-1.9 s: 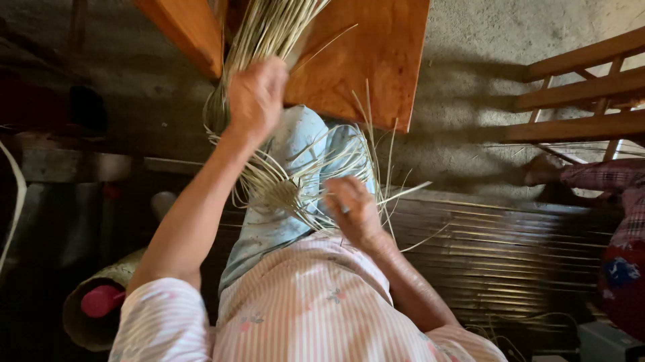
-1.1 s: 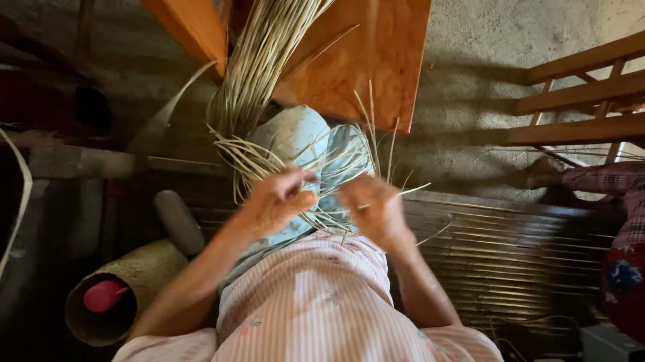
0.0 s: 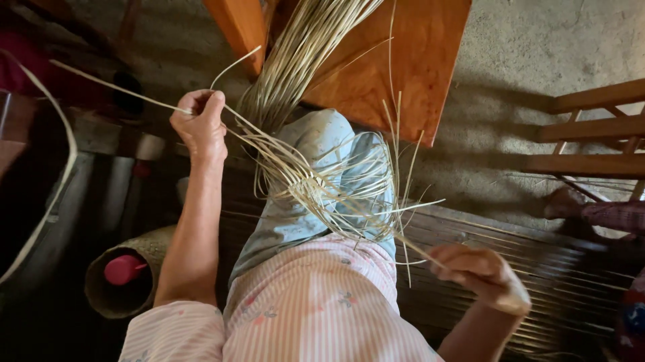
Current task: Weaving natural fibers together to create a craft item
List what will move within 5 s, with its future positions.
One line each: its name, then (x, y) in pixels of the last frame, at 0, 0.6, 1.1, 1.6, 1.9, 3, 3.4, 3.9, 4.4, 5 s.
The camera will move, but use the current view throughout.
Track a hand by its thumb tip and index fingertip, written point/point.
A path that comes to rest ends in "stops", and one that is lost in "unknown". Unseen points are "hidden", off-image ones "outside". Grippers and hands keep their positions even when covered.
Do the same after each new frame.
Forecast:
single pale fiber strand: (302, 173) (337, 169) (327, 159) (346, 159) (348, 158) hidden hidden hidden hidden hidden
left hand: (217, 95)/(215, 94) (337, 172)/(333, 165) (290, 179)/(287, 178) (287, 184)/(286, 182) (289, 187)/(288, 185) (291, 192)/(291, 185) (291, 187)/(293, 186) (293, 189)/(289, 196) (292, 184)/(294, 185) (294, 186)/(295, 186)
right hand: (451, 280)/(440, 276) (343, 183)/(340, 179) (392, 145)/(393, 141) (313, 228)/(304, 197) (302, 232)/(302, 202) (297, 177)/(294, 177) (298, 188)/(292, 185) (298, 175)/(305, 181) (301, 178)/(294, 176) (299, 182)/(301, 178)

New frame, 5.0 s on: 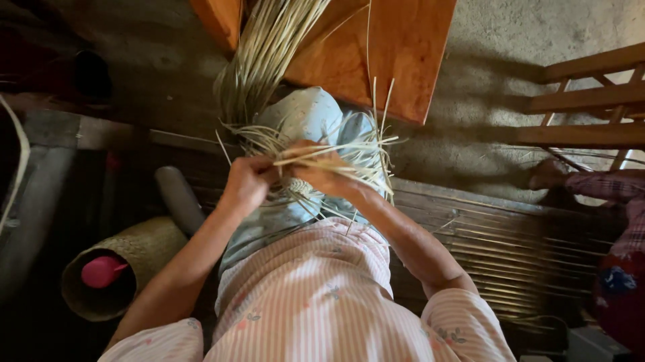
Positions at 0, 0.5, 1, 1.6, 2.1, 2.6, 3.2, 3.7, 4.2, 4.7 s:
right hand: (284, 170)/(287, 166) (289, 177)/(283, 167) (288, 163)/(292, 174) (288, 161)/(288, 169) (293, 170)/(292, 174) (289, 170)/(288, 174) (295, 160)/(293, 170) (291, 166)/(290, 164) (292, 165)/(291, 167) (296, 181)/(296, 169)

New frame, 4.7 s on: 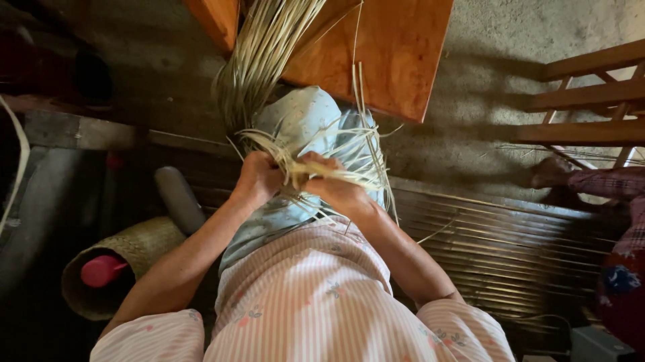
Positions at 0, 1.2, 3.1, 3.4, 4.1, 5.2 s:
partly woven fiber piece: (292, 181) (306, 179) (294, 185) stops
single pale fiber strand: hidden hidden hidden (354, 91) (297, 154) (213, 116)
left hand: (288, 171)/(289, 173) (296, 169)/(294, 169) (289, 73)/(283, 77) (330, 131)/(336, 130) (272, 130)/(259, 137) (164, 76)/(168, 80)
right hand: (298, 180)/(297, 168) (423, 151)/(451, 145) (369, 192)/(368, 187) (357, 160)/(351, 137) (369, 157)/(367, 160) (419, 254)/(417, 251)

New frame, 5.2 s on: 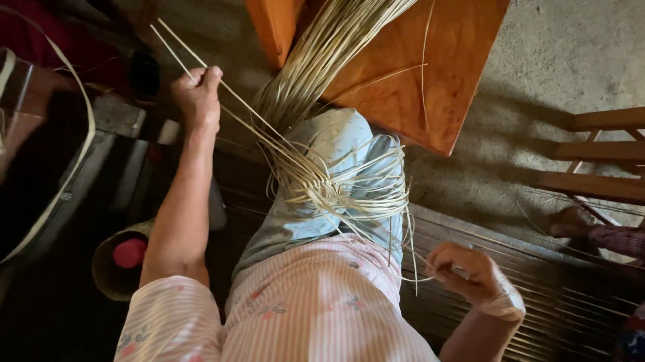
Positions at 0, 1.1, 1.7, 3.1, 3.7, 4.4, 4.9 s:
single pale fiber strand: (257, 116) (343, 155) hidden hidden hidden hidden hidden
left hand: (214, 72)/(217, 76) (295, 178)/(295, 177) (301, 186)/(302, 181) (300, 183)/(300, 180) (304, 183)/(304, 178) (308, 178)/(309, 178) (304, 183)/(306, 180)
right hand: (437, 280)/(436, 276) (414, 141)/(414, 138) (335, 193)/(340, 166) (368, 198)/(368, 158) (296, 178)/(306, 171) (302, 172)/(305, 171) (307, 181)/(310, 177)

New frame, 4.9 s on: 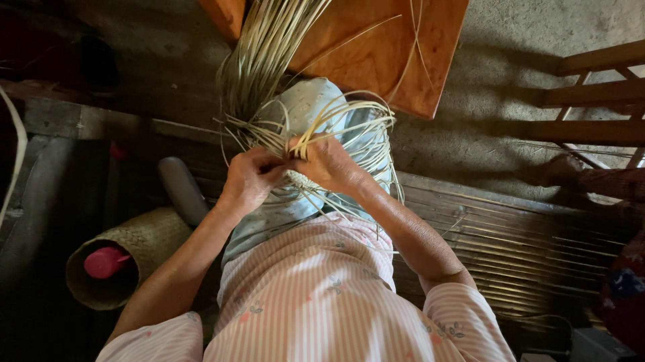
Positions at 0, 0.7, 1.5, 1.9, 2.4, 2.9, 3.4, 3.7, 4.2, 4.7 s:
left hand: (284, 169)/(285, 166) (286, 169)/(286, 168) (285, 165)/(290, 160) (285, 167)/(286, 169) (284, 166)/(286, 170) (284, 169)/(277, 180) (282, 164)/(280, 172) (286, 170)/(280, 177) (286, 170)/(288, 171) (291, 165)/(290, 172)
right hand: (285, 167)/(288, 162) (284, 162)/(288, 160) (283, 161)/(289, 156) (289, 159)/(299, 161) (292, 163)/(296, 158) (291, 155)/(301, 157) (296, 160)/(307, 164) (291, 156)/(299, 160) (300, 164)/(296, 165) (282, 188)/(290, 158)

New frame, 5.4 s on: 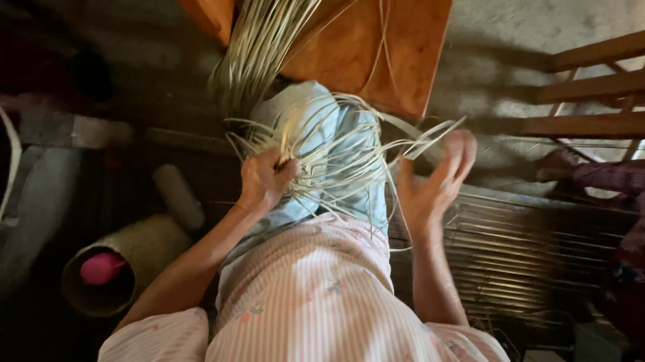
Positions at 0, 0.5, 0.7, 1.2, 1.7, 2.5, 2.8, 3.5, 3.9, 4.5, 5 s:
single pale fiber strand: hidden hidden hidden hidden hidden (323, 126) (326, 160) (272, 144) (218, 104) (314, 153) (322, 143)
left hand: (296, 166)/(285, 167) (240, 126)/(237, 127) (151, 100)/(138, 92) (271, 43)/(268, 41) (285, 31)/(284, 28) (249, 103)/(259, 112) (273, 144)/(271, 140) (197, 73)/(197, 75) (168, 64)/(168, 62) (317, 158)/(311, 154) (268, 171)/(264, 172)
right hand: (393, 165)/(437, 144) (312, 201)/(323, 204) (315, 201)/(327, 204) (330, 187)/(331, 182) (348, 180)/(344, 174) (399, 145)/(400, 147) (365, 157)/(364, 161) (398, 248)/(400, 249) (413, 236)/(412, 237) (321, 157)/(317, 154) (411, 106)/(413, 105)

